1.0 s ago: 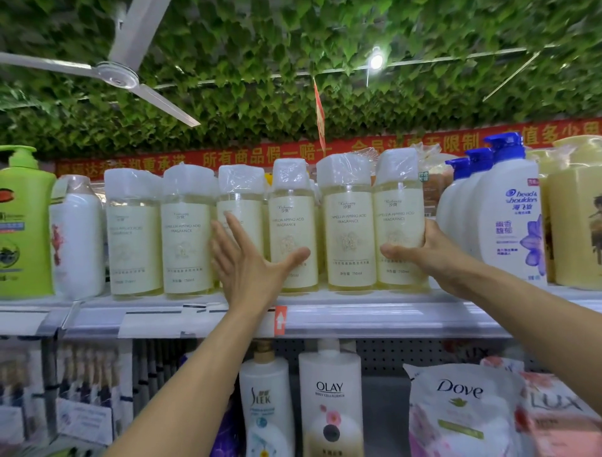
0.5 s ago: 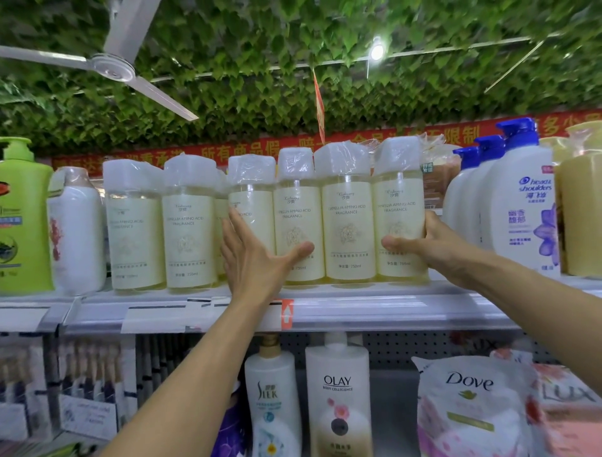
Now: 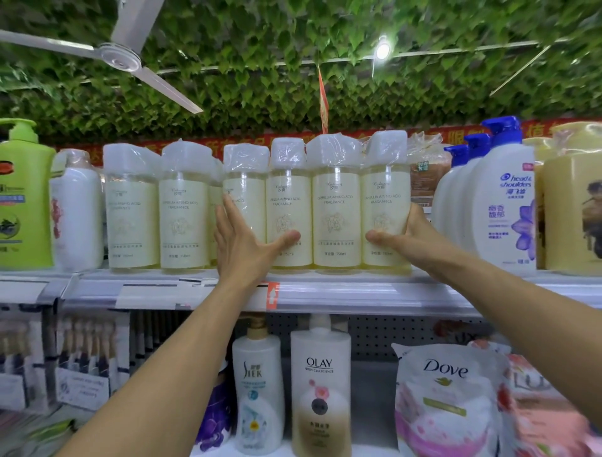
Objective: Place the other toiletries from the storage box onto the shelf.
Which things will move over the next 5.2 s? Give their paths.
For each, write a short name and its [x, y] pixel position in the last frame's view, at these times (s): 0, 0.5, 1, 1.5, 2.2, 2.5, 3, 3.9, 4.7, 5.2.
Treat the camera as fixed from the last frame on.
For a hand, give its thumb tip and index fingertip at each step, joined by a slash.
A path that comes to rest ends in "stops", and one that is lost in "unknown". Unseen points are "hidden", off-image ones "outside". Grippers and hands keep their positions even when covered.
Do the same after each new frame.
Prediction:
pale yellow bottle with white cap: [132, 209] [132, 209] [132, 209] [119, 209] [123, 209] [138, 209] [143, 208] [138, 207] [149, 209] [149, 209]
pale yellow bottle with white cap: [184, 207] [184, 207] [184, 207] [184, 207] [182, 207] [197, 207] [202, 207] [178, 208] [198, 208] [198, 208]
left hand: [300, 231]/[222, 192] [280, 265]/[246, 224] [173, 253]/[145, 213] [143, 226]/[134, 214] [142, 225]/[159, 212] [168, 226]/[169, 213] [175, 226]/[166, 212] [175, 237]/[152, 213] [301, 256]/[271, 215] [301, 257]/[274, 215]
right hand: [365, 236]/[387, 204] [386, 252]/[404, 223] [245, 261]/[244, 219] [218, 246]/[228, 205] [220, 246]/[225, 212] [219, 245]/[225, 213] [206, 248]/[218, 220] [174, 214]/[186, 155] [370, 245]/[394, 225] [365, 247]/[389, 235]

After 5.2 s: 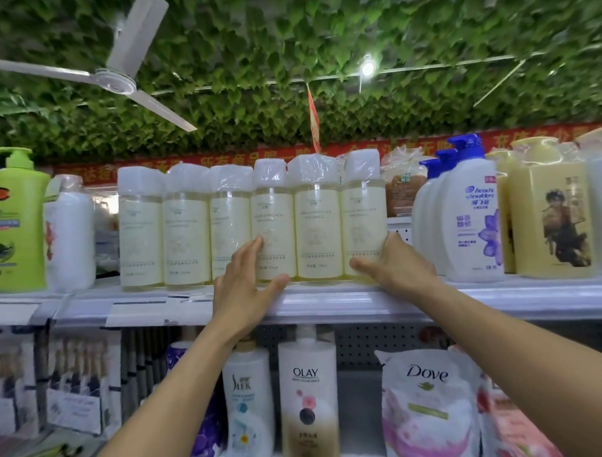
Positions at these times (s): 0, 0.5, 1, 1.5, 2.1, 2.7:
white and blue Slek pump bottle: hidden outside outside outside [599, 210] [581, 208]
left hand: [285, 270]/[258, 232] [332, 267]/[323, 237] outside outside outside outside/[571, 212]
right hand: [345, 259]/[369, 247] [402, 279]/[401, 250] outside outside outside outside

